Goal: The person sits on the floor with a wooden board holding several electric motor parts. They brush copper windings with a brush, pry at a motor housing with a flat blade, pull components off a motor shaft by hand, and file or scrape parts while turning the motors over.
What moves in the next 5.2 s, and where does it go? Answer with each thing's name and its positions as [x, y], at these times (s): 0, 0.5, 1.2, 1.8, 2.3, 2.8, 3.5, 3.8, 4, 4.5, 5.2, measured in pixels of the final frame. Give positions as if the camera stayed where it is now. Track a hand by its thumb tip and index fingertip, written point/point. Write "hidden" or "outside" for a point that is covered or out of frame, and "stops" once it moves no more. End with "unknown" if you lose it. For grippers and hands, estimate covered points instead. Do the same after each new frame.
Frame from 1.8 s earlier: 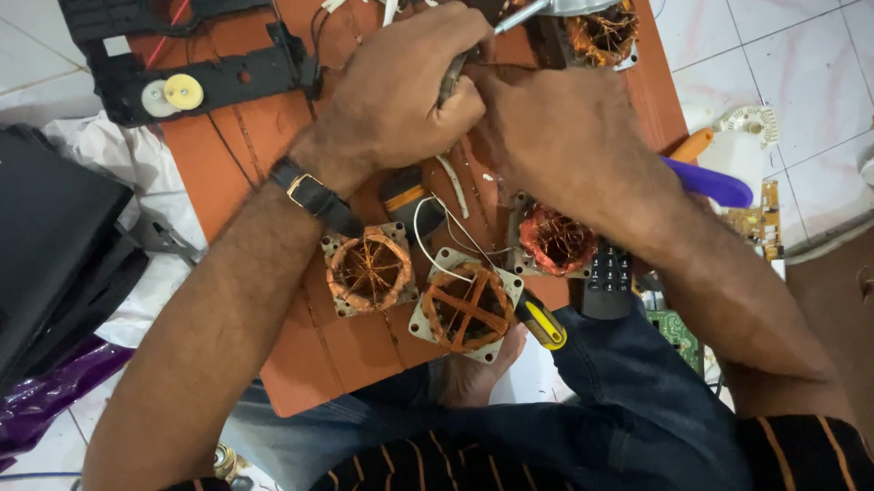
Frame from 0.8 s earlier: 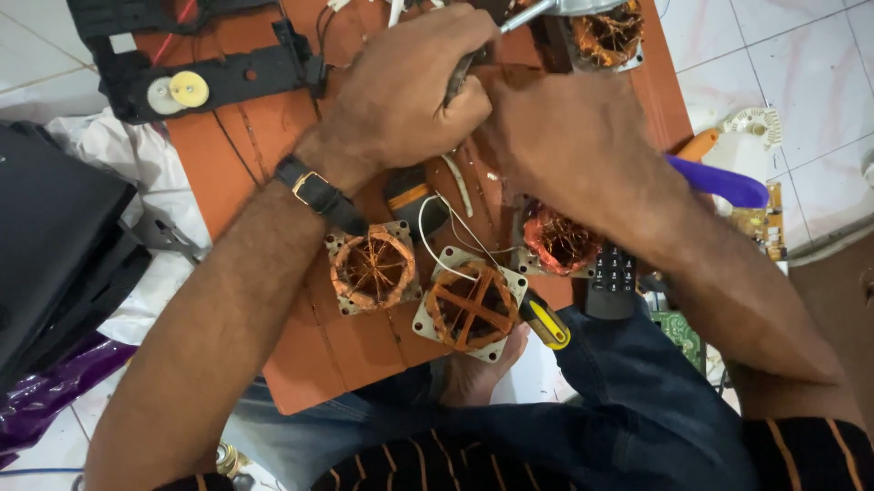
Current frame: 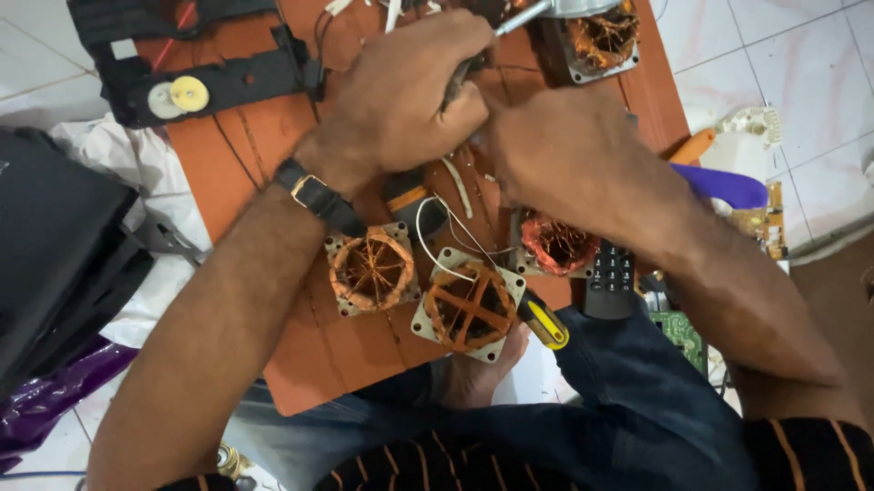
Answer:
purple-handled knife: [688, 179] [685, 177] [746, 199] [746, 209] [703, 208] [699, 211] [741, 219] [730, 216] [731, 213] [729, 216] [634, 91]
round metal motor end cover: [459, 79] [457, 78] [453, 76] [514, 120] [492, 139] [484, 143] [469, 15] [454, 48] [467, 53] [484, 65] [475, 81]
left hand: [467, 89]/[479, 55] [462, 92]/[482, 52] [488, 73]/[489, 59] [570, 158]/[575, 98] [485, 175]/[524, 119] [481, 179]/[510, 120] outside outside outside outside/[540, 9] [491, 30]/[517, 32]
right hand: [500, 163]/[520, 149] [487, 144]/[494, 111] [530, 126]/[545, 144] [580, 115]/[589, 109] [573, 109]/[577, 109] [570, 119]/[577, 117] [572, 100]/[575, 103] [566, 100]/[562, 101] [566, 100]/[562, 101] [564, 100]/[562, 102] [592, 79]/[585, 71]

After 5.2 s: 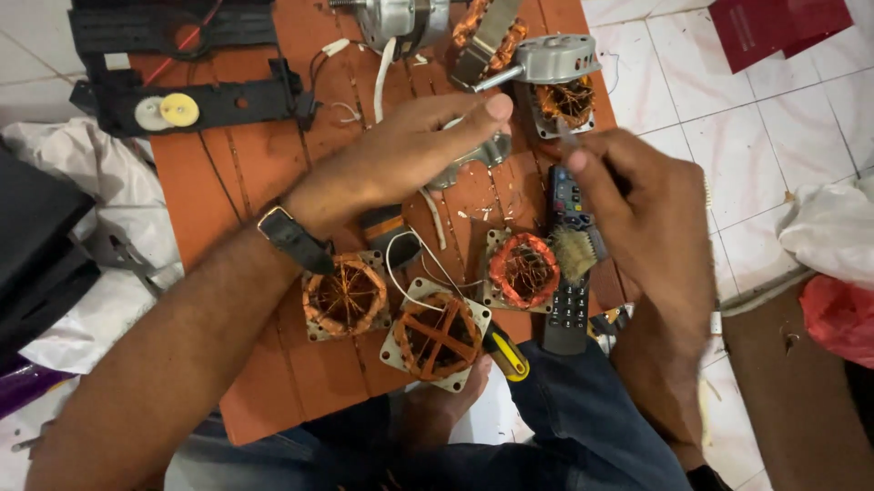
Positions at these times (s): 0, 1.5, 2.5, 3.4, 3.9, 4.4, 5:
purple-handled knife: [601, 170] [632, 237] [640, 231] [655, 208] [650, 221] [653, 219] [633, 251]
round metal motor end cover: [467, 150] [464, 166] [464, 168] [477, 164] stops
left hand: [488, 115]/[504, 111] [500, 141]/[472, 173] [498, 139]/[467, 175] [505, 138]/[475, 173] [506, 135]/[473, 171] [510, 137]/[485, 172] [503, 134]/[488, 170]
right hand: [567, 158]/[560, 150] [483, 210]/[481, 205] [488, 210]/[489, 201] [510, 206]/[483, 192] [500, 217]/[489, 203] [503, 209]/[477, 198] [594, 217]/[592, 192]

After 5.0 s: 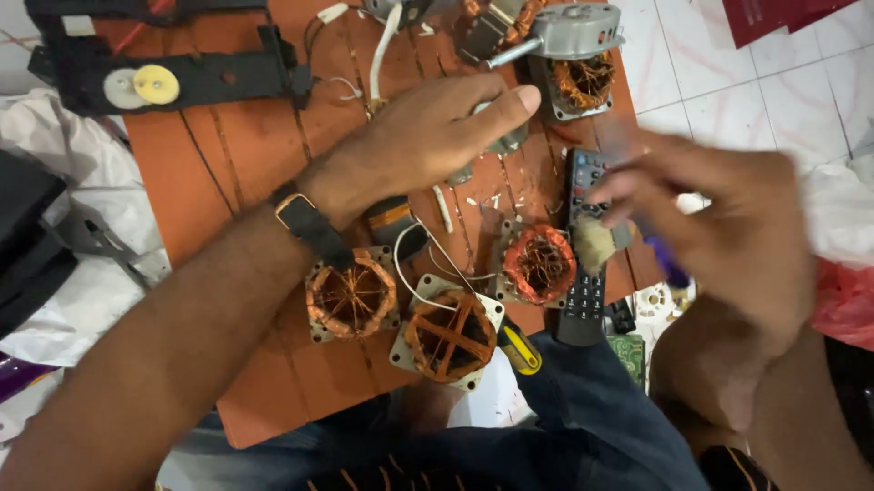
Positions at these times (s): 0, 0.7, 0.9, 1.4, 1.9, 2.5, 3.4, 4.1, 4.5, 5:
purple-handled knife: [650, 235] [552, 108] [546, 113] [626, 67] [672, 242] [593, 272] [572, 274] [569, 282] [570, 278] [559, 288]
round metal motor end cover: [492, 136] [485, 143] [482, 139] [470, 143] [471, 141] [468, 150] [472, 157] stops
left hand: [518, 103]/[495, 143] [528, 123]/[563, 114] [525, 112]/[556, 116] [504, 101]/[517, 101] [484, 74]/[517, 131] [488, 85]/[516, 146] [505, 103]/[515, 158] [513, 112]/[517, 166] stops
right hand: [610, 197]/[609, 170] outside outside [636, 24]/outside [583, 223]/[584, 161] [520, 248]/[505, 223] [507, 244]/[491, 225] [511, 247]/[491, 226] [508, 240]/[496, 231] [504, 251]/[482, 234]

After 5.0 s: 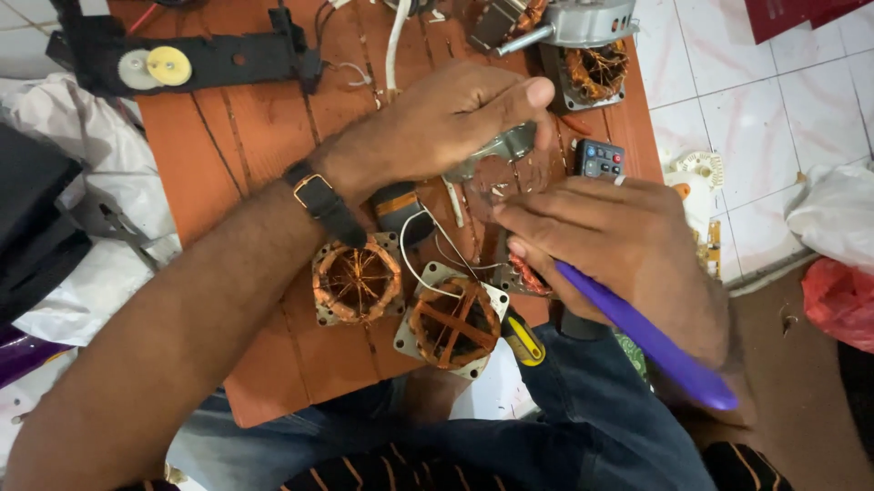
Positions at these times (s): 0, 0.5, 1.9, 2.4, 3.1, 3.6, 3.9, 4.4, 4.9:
purple-handled knife: [574, 276] [574, 265] [587, 269] [586, 240] [588, 247] [593, 235] [593, 238] [595, 231] [599, 258]
right hand: [519, 237]/[497, 219] [516, 219]/[499, 211] [524, 236]/[511, 216] [518, 219]/[507, 201] [522, 220]/[512, 205] [530, 214]/[518, 196] [528, 221]/[515, 199] [530, 206]/[520, 184] [528, 241]/[517, 207]

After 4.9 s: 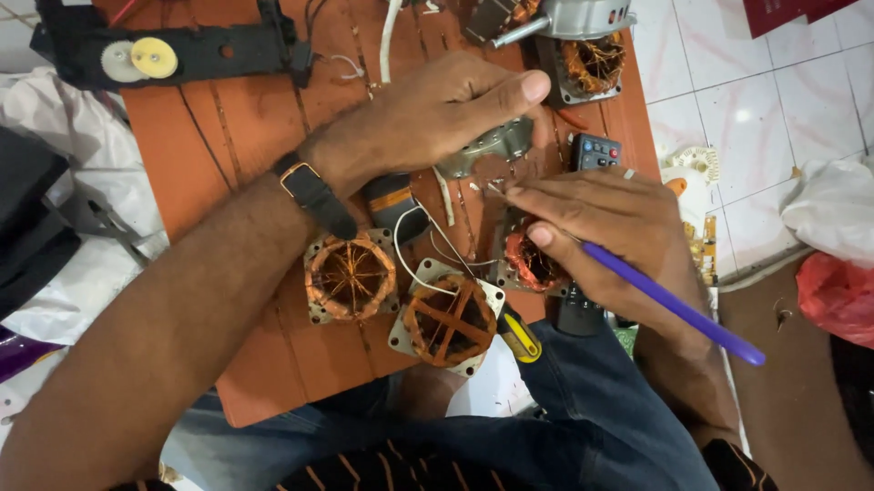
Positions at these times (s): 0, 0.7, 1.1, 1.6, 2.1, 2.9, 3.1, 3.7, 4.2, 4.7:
purple-handled knife: [598, 254] [587, 252] [588, 238] [586, 261] [564, 271] [585, 237] [597, 219] [654, 215] [674, 210] [666, 212]
round metal motor end cover: [490, 142] [485, 140] [486, 138] [485, 138] [487, 142] [488, 138] [490, 132] [499, 125] [523, 93] [479, 137]
left hand: [530, 88]/[533, 153] [522, 87]/[527, 152] [526, 86]/[530, 152] [521, 83]/[529, 146] [528, 87]/[528, 152] [523, 87]/[532, 148] [529, 82]/[535, 144] [539, 63]/[548, 128] [562, 46]/[570, 108] [533, 88]/[525, 104]
right hand: [527, 237]/[516, 202] [525, 226]/[517, 203] [525, 209]/[520, 190] [517, 236]/[503, 217] [507, 230]/[492, 205] [524, 205]/[514, 186] [534, 198]/[520, 174] [586, 199]/[571, 166] [616, 198]/[592, 169] [607, 189]/[588, 159]

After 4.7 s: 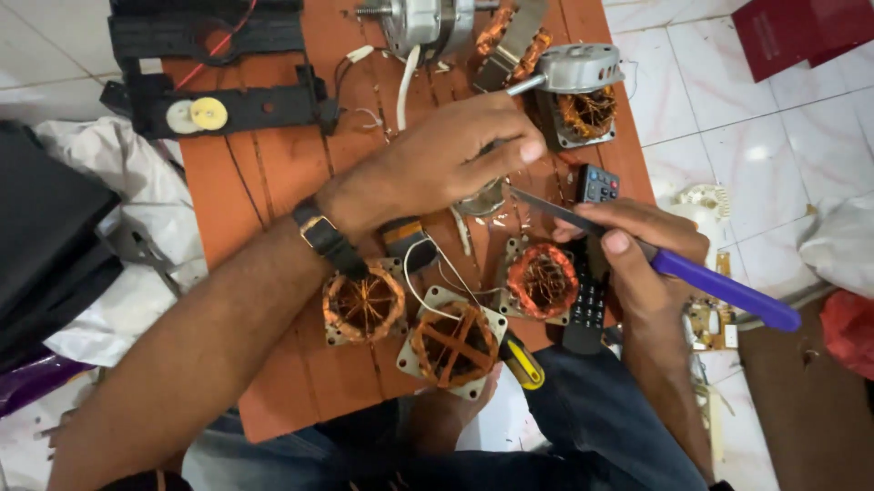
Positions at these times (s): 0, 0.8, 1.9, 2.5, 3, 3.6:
purple-handled knife: [661, 259] [669, 260] [669, 257] [600, 256] [596, 260] [609, 239]
round metal motor end cover: [483, 188] [472, 193] [483, 163] [470, 181] [474, 183] [478, 189]
left hand: [530, 149]/[526, 159] [466, 142]/[484, 143] [459, 183]/[474, 109] [468, 170]/[509, 113] [455, 213]/[524, 123] [480, 202]/[523, 132]
right hand: [604, 236]/[586, 208] [619, 234]/[598, 201] [624, 229]/[605, 196] [544, 234]/[534, 205] [540, 234]/[530, 214] [549, 217]/[534, 197]

